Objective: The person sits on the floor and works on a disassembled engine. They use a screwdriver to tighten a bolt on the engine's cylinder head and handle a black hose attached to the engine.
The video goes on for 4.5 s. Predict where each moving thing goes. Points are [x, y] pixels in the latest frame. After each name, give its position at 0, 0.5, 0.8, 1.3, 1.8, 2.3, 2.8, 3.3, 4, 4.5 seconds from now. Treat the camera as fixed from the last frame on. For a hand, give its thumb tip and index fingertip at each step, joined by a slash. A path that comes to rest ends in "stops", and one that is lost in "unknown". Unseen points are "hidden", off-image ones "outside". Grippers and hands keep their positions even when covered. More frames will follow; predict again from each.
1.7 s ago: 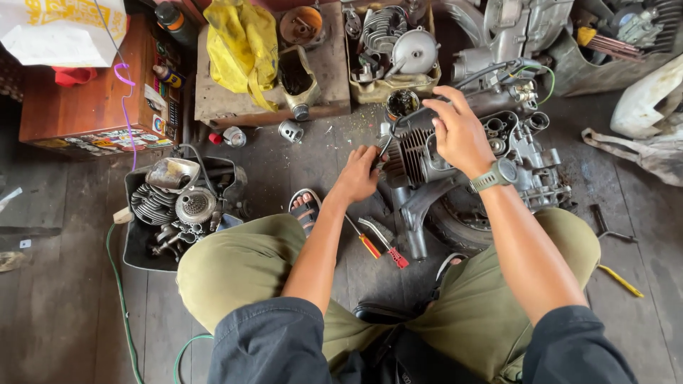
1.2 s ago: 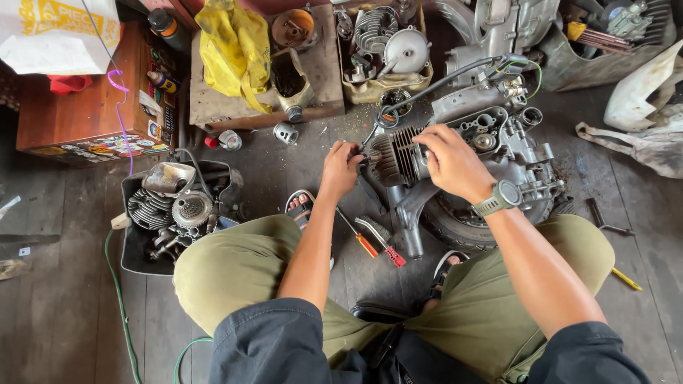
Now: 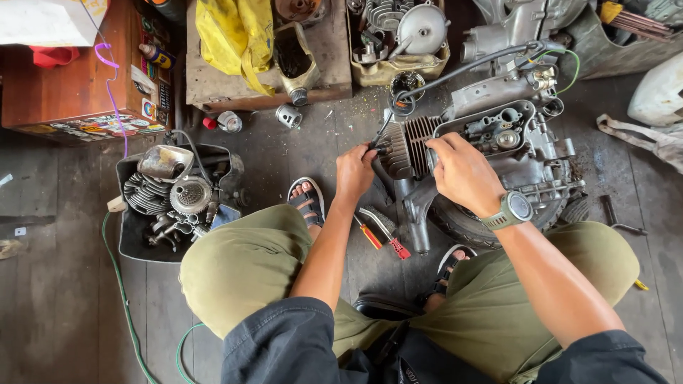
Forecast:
red-handled wire brush: [387, 233] [387, 233] [387, 233] [387, 233] [375, 232] [392, 241] [390, 253] [439, 216] [429, 193] [443, 198]
left hand: [375, 149]/[371, 149] [381, 154]/[368, 138] [375, 132]/[372, 117] [350, 179]/[461, 151] [412, 155]/[411, 117] [399, 152]/[385, 130] [404, 139]/[390, 130] [398, 138]/[384, 124] [375, 152]/[383, 138] [402, 167]/[396, 137]
right hand: [442, 161]/[428, 144] [466, 141]/[455, 121] [530, 138]/[502, 142] [541, 200]/[553, 143] [383, 245]/[390, 246] [389, 250]/[402, 243] [392, 261]/[401, 262] [443, 229]/[458, 228] [427, 194]/[440, 211] [444, 202]/[457, 211]

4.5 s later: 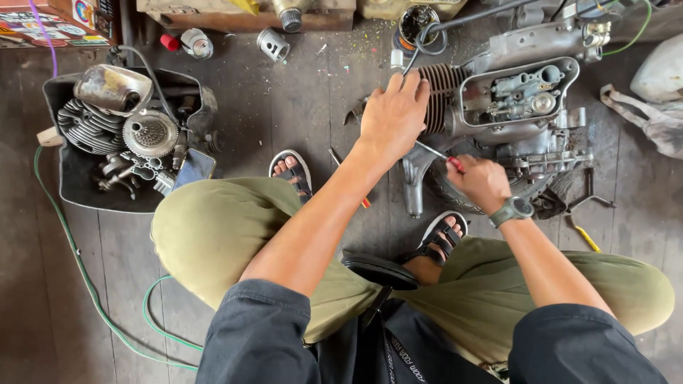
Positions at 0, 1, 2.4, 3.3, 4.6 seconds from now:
red-handled wire brush: [445, 158] [455, 170] [463, 163] [445, 171] [435, 179]
left hand: [418, 122]/[419, 84] [412, 141]/[409, 99] [415, 138]/[408, 99] [404, 125]/[412, 82] [398, 114]/[409, 83]
right hand: [450, 164]/[461, 175] [458, 180]/[469, 180] [468, 170]/[483, 183] [449, 183]/[461, 190] [445, 187]/[457, 193]

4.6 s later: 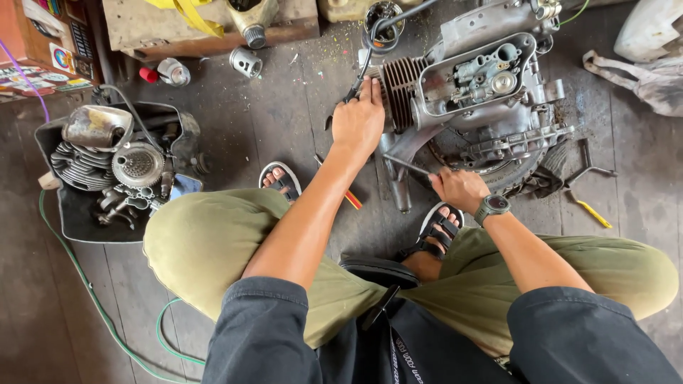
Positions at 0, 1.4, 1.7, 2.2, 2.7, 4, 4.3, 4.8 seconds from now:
red-handled wire brush: [419, 172] [418, 175] [418, 173] [406, 181] [407, 198] [404, 183] [405, 181] [403, 177]
right hand: [431, 179]/[445, 183] [429, 182]/[442, 185] [428, 180]/[440, 186] [410, 199]/[422, 203] [408, 212]/[418, 220] [397, 197]/[400, 209] [396, 196]/[399, 207] [395, 193]/[398, 204]

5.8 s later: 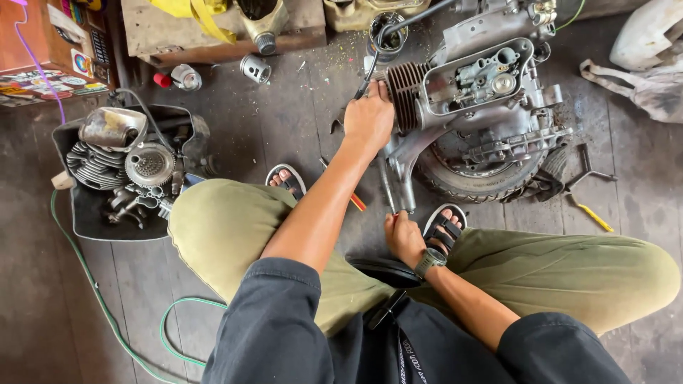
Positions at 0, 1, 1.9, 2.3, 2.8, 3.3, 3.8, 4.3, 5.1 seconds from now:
red-handled wire brush: [390, 199] [416, 180] [422, 183] [419, 182] [424, 174] [433, 168] [424, 173] stops
right hand: [390, 215]/[396, 223] [408, 193]/[411, 202] [417, 195]/[405, 209] [414, 197]/[405, 206] [420, 185]/[408, 194] [426, 177]/[414, 185] [419, 184]/[407, 193] [419, 184]/[408, 192] [421, 180]/[409, 186]

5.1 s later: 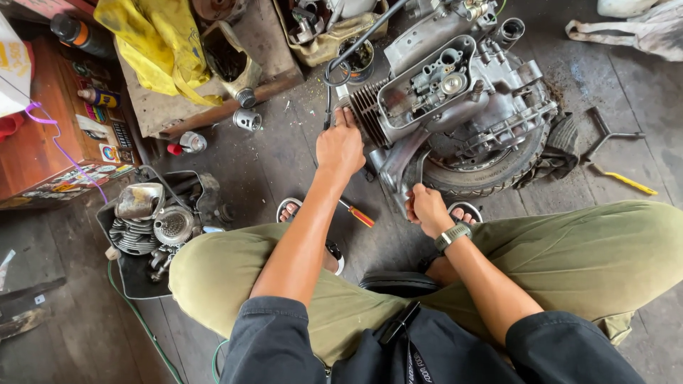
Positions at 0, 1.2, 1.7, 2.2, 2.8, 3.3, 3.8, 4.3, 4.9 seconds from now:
red-handled wire brush: [418, 176] [424, 172] [416, 180] [419, 176] [419, 177] [411, 192] [414, 190] [418, 179] [422, 178]
right hand: [416, 189]/[406, 197] [418, 182]/[409, 191] [412, 193]/[405, 204] [411, 188]/[404, 197] [410, 190]/[402, 198] [403, 207]/[395, 216] [405, 205]/[400, 219] [412, 192]/[414, 199] [416, 192]/[419, 202]

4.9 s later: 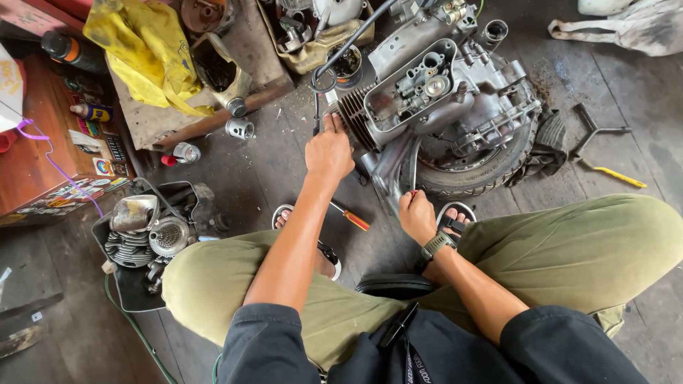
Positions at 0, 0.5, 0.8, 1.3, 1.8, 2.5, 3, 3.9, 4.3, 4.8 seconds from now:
red-handled wire brush: [413, 179] [414, 176] [411, 178] [392, 191] [411, 178] [403, 175] [405, 173] [402, 165] [390, 171] [398, 162]
right hand: [407, 193]/[411, 204] [411, 191]/[414, 200] [407, 193]/[412, 200] [394, 210]/[402, 217] [424, 202]/[432, 194] [414, 191]/[422, 184] [415, 189]/[422, 180] [408, 176]/[419, 172] [397, 178]/[409, 173] [402, 167]/[422, 159]

